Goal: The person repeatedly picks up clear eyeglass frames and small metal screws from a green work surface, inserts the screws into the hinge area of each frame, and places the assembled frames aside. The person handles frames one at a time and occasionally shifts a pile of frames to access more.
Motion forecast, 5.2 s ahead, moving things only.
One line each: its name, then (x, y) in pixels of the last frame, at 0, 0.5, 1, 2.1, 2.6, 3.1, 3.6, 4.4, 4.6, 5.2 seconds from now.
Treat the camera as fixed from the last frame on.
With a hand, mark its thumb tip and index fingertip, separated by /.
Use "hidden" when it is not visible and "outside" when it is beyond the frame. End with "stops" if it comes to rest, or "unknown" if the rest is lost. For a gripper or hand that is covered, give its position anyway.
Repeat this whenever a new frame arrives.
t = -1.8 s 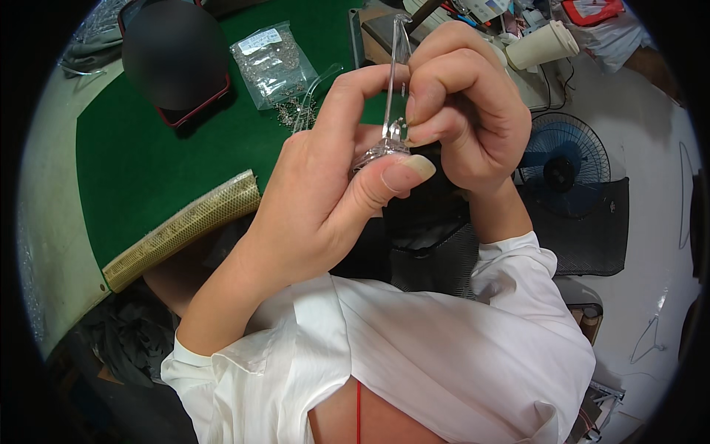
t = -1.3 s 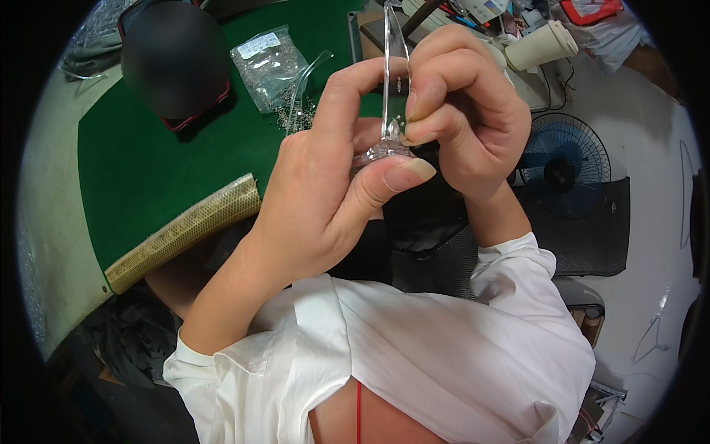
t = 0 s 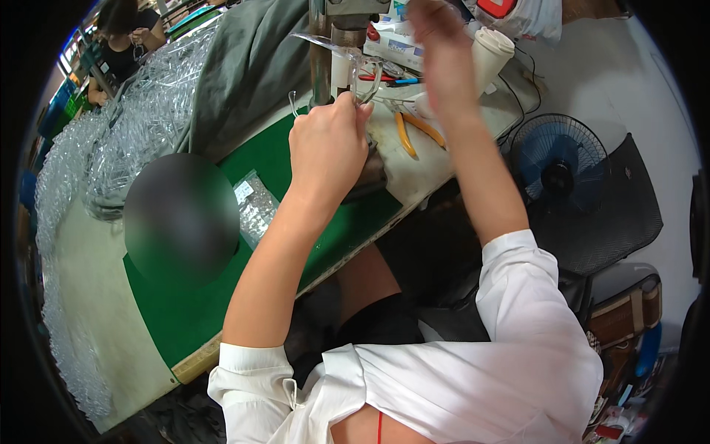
clear eyeglass frame: (353, 75) (370, 72) (121, 353) hidden (163, 328) stops
tangled bunch of clear eyeglass frames: hidden hidden hidden (119, 154) (119, 154) (119, 154) (119, 154) (108, 178) (107, 173) (93, 186)
gray cloth wrap: (246, 72) (246, 72) (246, 72) (246, 72) (246, 72) (111, 193) (121, 191) (125, 196) stops
left hand: (364, 106)/(351, 115) (363, 107)/(350, 117) (118, 374)/(114, 357) (118, 168)/(95, 161) (121, 152)/(111, 161) (91, 193)/(95, 192) (92, 174)/(95, 169) (108, 159)/(100, 164) (104, 158)/(103, 157) (87, 172)/(83, 156)
right hand: (415, 10)/(404, 2) outside (312, 274)/(279, 221) (322, 237)/(325, 215) (125, 183)/(127, 153) (119, 191)/(136, 157) (100, 184)/(123, 168) (97, 179)/(130, 153) (100, 167)/(125, 152) (122, 148)/(123, 135)

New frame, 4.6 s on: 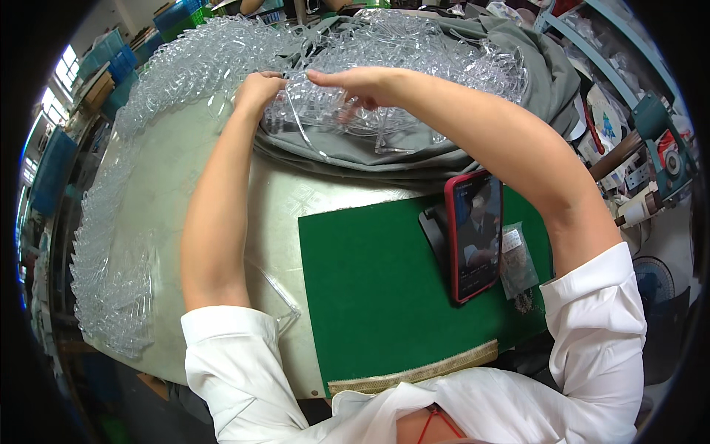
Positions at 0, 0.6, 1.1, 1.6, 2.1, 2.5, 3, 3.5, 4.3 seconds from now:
clear eyeglass frame: (281, 307) (281, 307) (281, 307) (281, 307) (281, 307) (281, 307) (245, 368) (245, 396) (245, 396)
clear eyeglass frame: hidden hidden hidden (205, 224) (205, 224) (205, 224) (205, 224) (209, 221) (142, 194)
tangled bunch of clear eyeglass frames: (322, 102) (361, 112) (358, 42) (376, 181) (330, 239) (327, 285) (324, 186) (323, 221) (326, 237)
left hand: (289, 79)/(279, 77) (332, 84)/(318, 58) outside (390, 200)/(365, 151) (384, 347)/(395, 305) (365, 342)/(371, 332) (242, 384)/(238, 363) (217, 220)/(193, 196) (142, 187)/(143, 197)
right hand: (309, 87)/(331, 92) (391, 96)/(369, 76) outside (393, 114)/(355, 91) (438, 164)/(419, 166) (305, 295)/(259, 280) (299, 123)/(281, 96) (314, 157)/(304, 137) (325, 314)/(296, 291)

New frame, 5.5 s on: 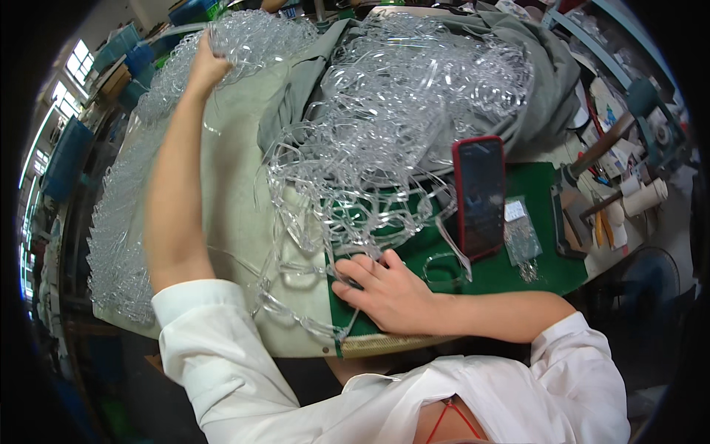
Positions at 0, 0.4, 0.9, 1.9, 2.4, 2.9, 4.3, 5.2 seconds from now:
clear eyeglass frame: (294, 313) (294, 313) (349, 242) (518, 360) (505, 335) (502, 321) (501, 356) (574, 323)
left hand: (230, 62)/(212, 31) (405, 135)/(452, 74) (238, 283)/(218, 227) (520, 375)/(535, 362) (509, 343)/(529, 322) (509, 328)/(530, 310) (538, 386)/(515, 305) (577, 338)/(582, 270)
right hand: (360, 302)/(343, 286) (351, 308)/(346, 291) (346, 204)/(334, 210) (615, 333)/(619, 326) (570, 266)/(563, 258) (547, 274)/(547, 269) (546, 269)/(552, 266) (592, 314)/(598, 305)

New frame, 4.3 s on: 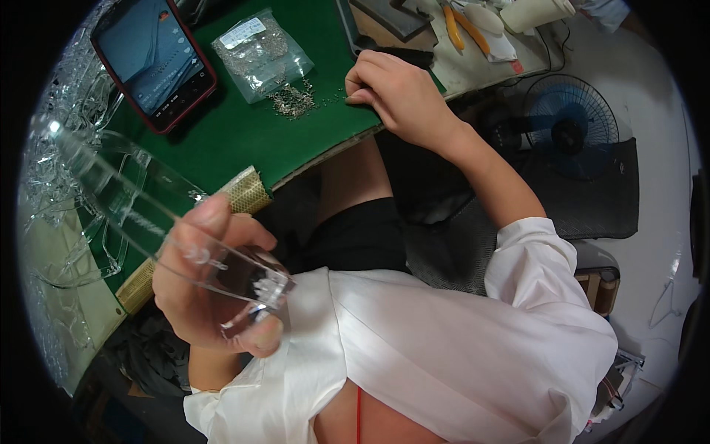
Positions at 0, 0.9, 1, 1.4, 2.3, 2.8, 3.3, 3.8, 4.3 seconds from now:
clear eyeglass frame: (233, 272) (352, 174) (345, 176) (335, 173) (192, 174) (204, 178) (305, 179) (307, 180) (312, 178)
small metal screw: hidden (406, 145) (401, 145) (395, 136) hidden hidden hidden hidden hidden
left hand: (275, 354)/(172, 180) (406, 202)/(350, 46) (405, 202)/(351, 49) (410, 202)/(350, 45) (226, 204)/(165, 49) (256, 199)/(189, 50) (363, 208)/(304, 48) (379, 204)/(324, 41) (391, 196)/(332, 45)
right hand: (354, 93)/(362, 86) (399, 134)/(416, 106) (396, 142)/(415, 106) (387, 125)/(402, 97) (349, 81)/(352, 76) (348, 76)/(353, 71) (375, 95)/(383, 78) (362, 136)/(376, 108) (370, 135)/(382, 106)

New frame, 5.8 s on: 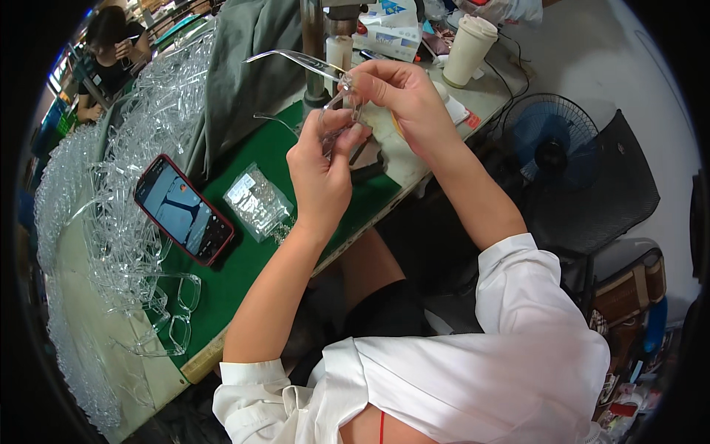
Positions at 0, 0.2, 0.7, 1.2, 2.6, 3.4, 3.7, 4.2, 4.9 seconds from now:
clear eyeglass frame: (342, 94) (350, 80) (344, 65) (280, 158) (201, 340) (301, 282) (321, 269) (326, 265) (320, 260)
left hand: (353, 126)/(350, 118) (354, 103)/(351, 101) (360, 87)/(356, 81) (301, 169)/(285, 88) (185, 357)/(172, 283) (313, 292)/(272, 221) (339, 276)/(297, 207) (344, 267)/(298, 208) (334, 266)/(298, 204)
right hand: (356, 79)/(344, 84) (361, 55)/(356, 69) unknown

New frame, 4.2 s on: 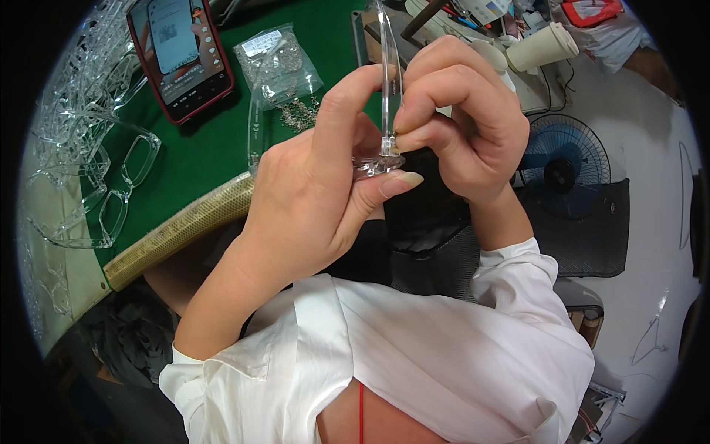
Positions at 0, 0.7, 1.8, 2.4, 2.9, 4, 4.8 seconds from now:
clear eyeglass frame: (377, 160) (377, 148) (461, 7) outside outside hidden hidden
clear eyeglass frame: (122, 189) (122, 189) (122, 189) (122, 189) (122, 189) (128, 185) (166, 233)
left hand: (402, 172)/(371, 72) (407, 163)/(372, 68) (449, 32)/(430, 27) (463, 8)/(441, 10) (459, 6)/(440, 4) (119, 246)/(109, 235) (205, 227)/(155, 164)
right hand: (391, 130)/(403, 111) (392, 125)/(409, 102) outside unknown

